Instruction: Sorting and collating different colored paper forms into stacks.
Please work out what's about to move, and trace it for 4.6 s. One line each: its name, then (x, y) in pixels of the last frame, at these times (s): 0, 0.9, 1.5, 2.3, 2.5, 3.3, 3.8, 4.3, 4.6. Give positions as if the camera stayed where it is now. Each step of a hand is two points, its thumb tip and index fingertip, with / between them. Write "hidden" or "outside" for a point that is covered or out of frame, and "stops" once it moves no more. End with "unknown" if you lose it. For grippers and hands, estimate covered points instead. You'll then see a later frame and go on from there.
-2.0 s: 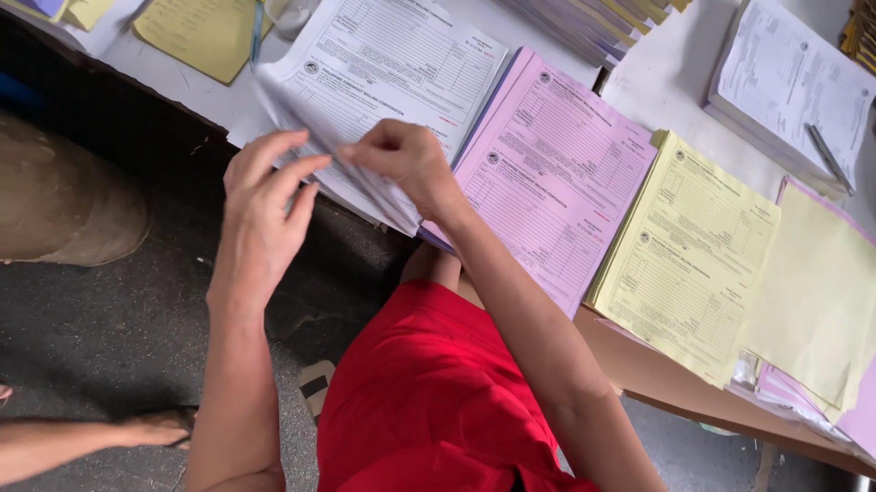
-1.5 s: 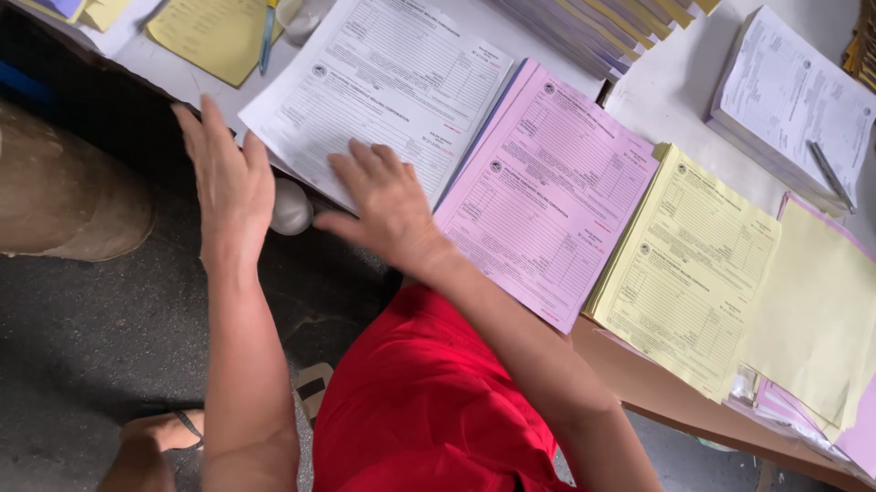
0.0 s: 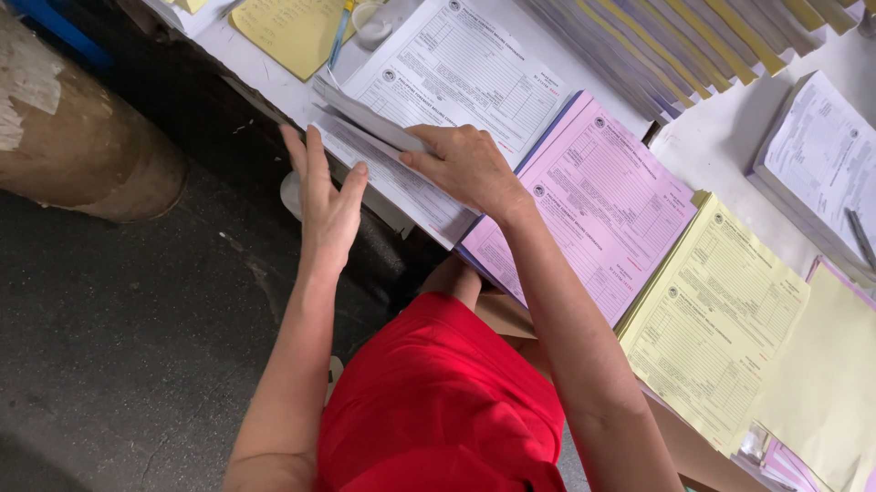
bundle of white forms: (445, 89) (681, 164) (580, 267) (649, 253) (609, 256) (561, 240) (552, 281) (566, 268) (577, 254)
right hand: (402, 160)/(408, 142) (843, 223)/outside (635, 271)/(667, 239) (764, 351)/(789, 336) (686, 316)/(693, 309) (634, 302)/(637, 259) (645, 309)/(656, 270) (636, 187)/(685, 160) (758, 251)/(798, 237)

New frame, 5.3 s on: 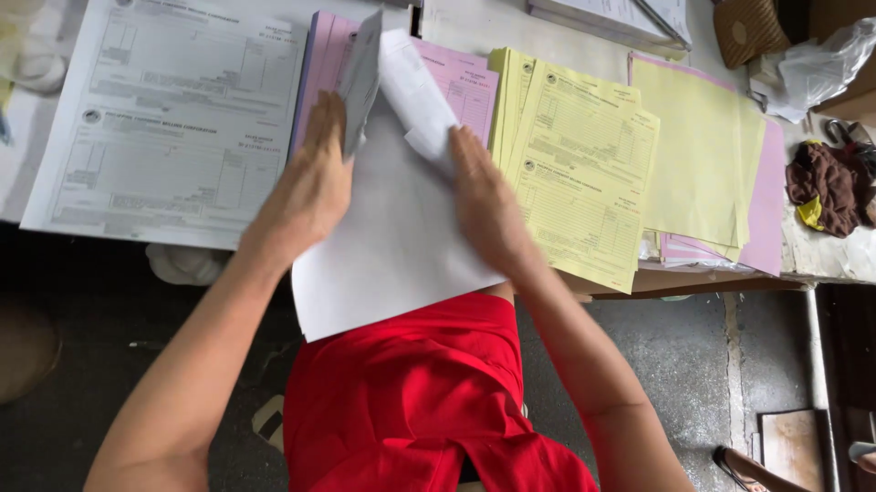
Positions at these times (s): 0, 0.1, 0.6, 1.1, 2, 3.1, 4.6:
bundle of white forms: (394, 205) (413, 170) (427, 117) (423, 100) (356, 171) outside (189, 128)
left hand: (349, 140)/(326, 88) (326, 134)/(320, 100) (275, 110)/(253, 71) (287, 94)/outside (324, 99)/(315, 82) outside (84, 113)/(81, 66)
right hand: (470, 170)/(471, 126) (503, 147)/(502, 114) (588, 153)/(606, 129) (558, 139)/(603, 93) (456, 203)/(413, 172) (416, 41)/(408, 0) (368, 260)/(354, 213)

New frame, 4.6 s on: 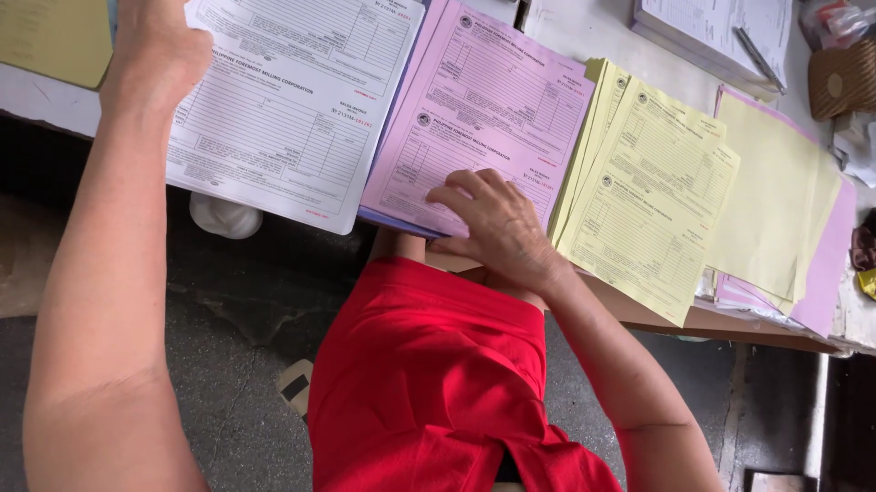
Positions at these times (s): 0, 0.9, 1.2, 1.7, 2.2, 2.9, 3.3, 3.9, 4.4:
bundle of white forms: (287, 82) (310, 82) stops
bundle of pink forms: (482, 123) (493, 119) (503, 119) (682, 96) (564, 212) (655, 182) (647, 167) (626, 184) (550, 175)
left hand: (185, 48)/outside (251, 84)/(263, 14) (416, 192)/(423, 158) (474, 26)/outside (544, 138)/(552, 95) (570, 167)/(567, 104) (567, 131)/(552, 72) (585, 136)/(593, 110) (539, 96)/(549, 84)
right hand: (435, 246)/(432, 196) (463, 216)/(449, 191) (442, 218)/(461, 170) (839, 99)/(870, 69) (628, 200)/(662, 175) (719, 258)/(753, 240) (712, 228)/(773, 207) (690, 203)/(679, 189) (611, 248)/(647, 186)

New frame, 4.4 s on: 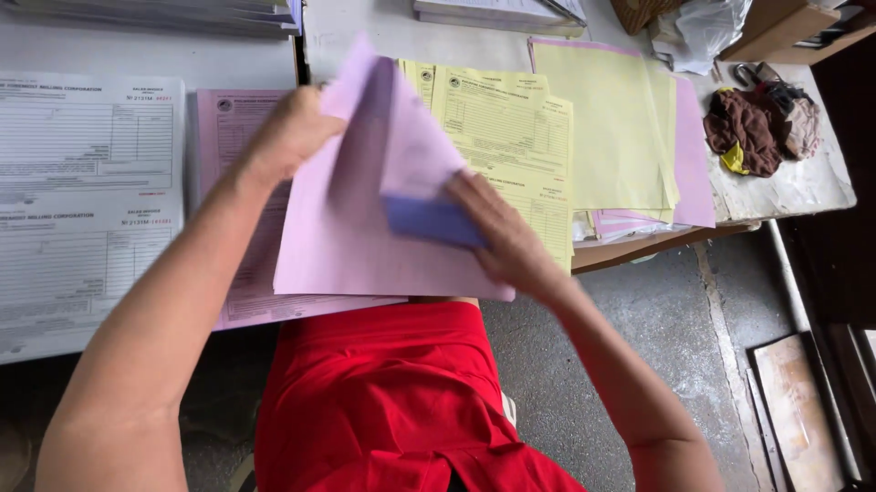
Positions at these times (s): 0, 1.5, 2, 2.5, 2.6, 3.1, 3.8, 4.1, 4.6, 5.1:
bundle of pink forms: (383, 191) (426, 163) (417, 96) (288, 182) (289, 189) (299, 186) (309, 179) (289, 188) stops
bundle of yellow forms: (500, 150) (500, 150) (500, 150) (500, 150) (500, 150) (500, 150) (500, 150) (500, 150) (500, 150) (479, 160)
left hand: (350, 120)/(359, 104) (323, 154)/(280, 115) (256, 71)/(221, 29) (233, 124)/(221, 100) (236, 129)/(218, 101) (243, 126)/(204, 68) (230, 127)/(261, 66) (369, 315)/(376, 246) (347, 298)/(374, 262) (410, 280)/(401, 206)
right hand: (475, 234)/(476, 167) (551, 186)/(578, 151) (511, 150)/(526, 134) (309, 300)/(290, 273) (306, 313)/(290, 277) (316, 313)/(289, 274) (482, 267)/(474, 237) (477, 259)/(472, 223) (476, 263)/(468, 231) (491, 239)/(478, 216)

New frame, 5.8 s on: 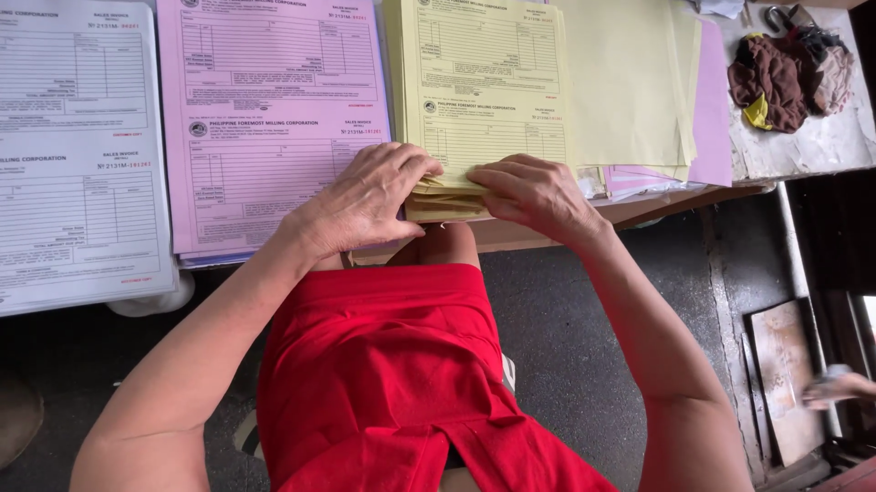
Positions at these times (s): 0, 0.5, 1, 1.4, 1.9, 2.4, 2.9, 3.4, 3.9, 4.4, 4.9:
bundle of yellow forms: (486, 107) (485, 94) (507, 86) (396, 179) (329, 28) (167, 97) (245, 144) (215, 175) (215, 181) (247, 175) (257, 173)
left hand: (421, 232)/(438, 171) (439, 175)/(451, 138) unknown
right hand: (483, 204)/(473, 173) (478, 177)/(473, 137) (709, 37)/(731, 4) (478, 143)/(489, 111) (593, 76)/(604, 31) (429, 104)/(444, 65) (368, 60)/(360, 37) (344, 124)/(319, 53) (352, 108)/(313, 54) (231, 35)/outside outside

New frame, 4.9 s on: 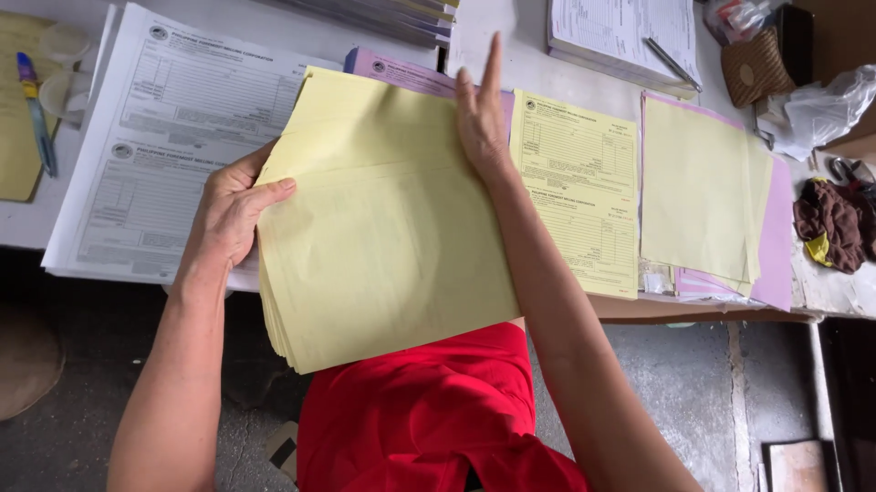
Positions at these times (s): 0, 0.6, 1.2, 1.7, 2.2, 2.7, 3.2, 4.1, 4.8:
bundle of yellow forms: (386, 221) (388, 215) (382, 264) (412, 182) (409, 155) (410, 145) (383, 146) (395, 233) (384, 233)
left hand: (293, 187)/(292, 147) (292, 179)/(292, 138) (329, 213)/(318, 135) (236, 140)/(251, 109) (264, 154)/(220, 98) (299, 165)/(263, 112) (254, 107)/(256, 81) (309, 180)/(312, 120) (291, 199)/(292, 165)
right hand: (456, 75)/(496, 36) (460, 76)/(495, 31) (455, 200)/(464, 158) (608, 154)/(586, 134) (571, 167)/(631, 119) (533, 176)/(556, 136) (510, 144)/(516, 110) (491, 195)/(489, 148) (382, 95)/(423, 42)

